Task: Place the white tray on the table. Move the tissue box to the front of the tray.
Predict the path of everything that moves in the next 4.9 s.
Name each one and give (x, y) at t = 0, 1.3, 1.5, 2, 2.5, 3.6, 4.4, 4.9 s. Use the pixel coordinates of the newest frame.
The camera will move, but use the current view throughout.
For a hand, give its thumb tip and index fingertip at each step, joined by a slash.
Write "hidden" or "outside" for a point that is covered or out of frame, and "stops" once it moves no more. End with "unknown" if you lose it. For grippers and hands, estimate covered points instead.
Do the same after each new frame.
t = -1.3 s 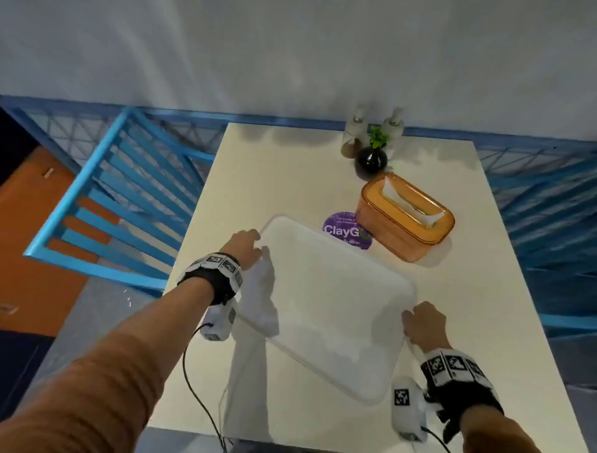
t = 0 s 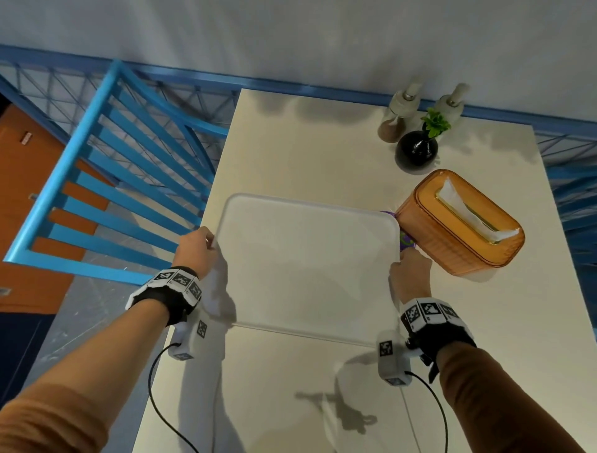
white tray: (306, 268) (295, 256) stops
orange tissue box: (461, 222) (461, 222) (461, 222) (461, 222) (460, 222) (322, 126) (287, 107) (282, 92)
left hand: (210, 247)/(212, 244) (206, 238)/(205, 236) (209, 237)/(206, 222) (402, 190)/(402, 168) (441, 183)/(425, 187) (277, 98)/(273, 108) (251, 93)/(250, 101) (249, 73)/(246, 86)
right hand: (402, 268)/(398, 266) (392, 251)/(395, 244) (393, 255)/(391, 246) (584, 218)/(564, 207) (521, 243)/(501, 242) (373, 128)/(363, 130) (313, 89)/(318, 97) (316, 84)/(314, 88)

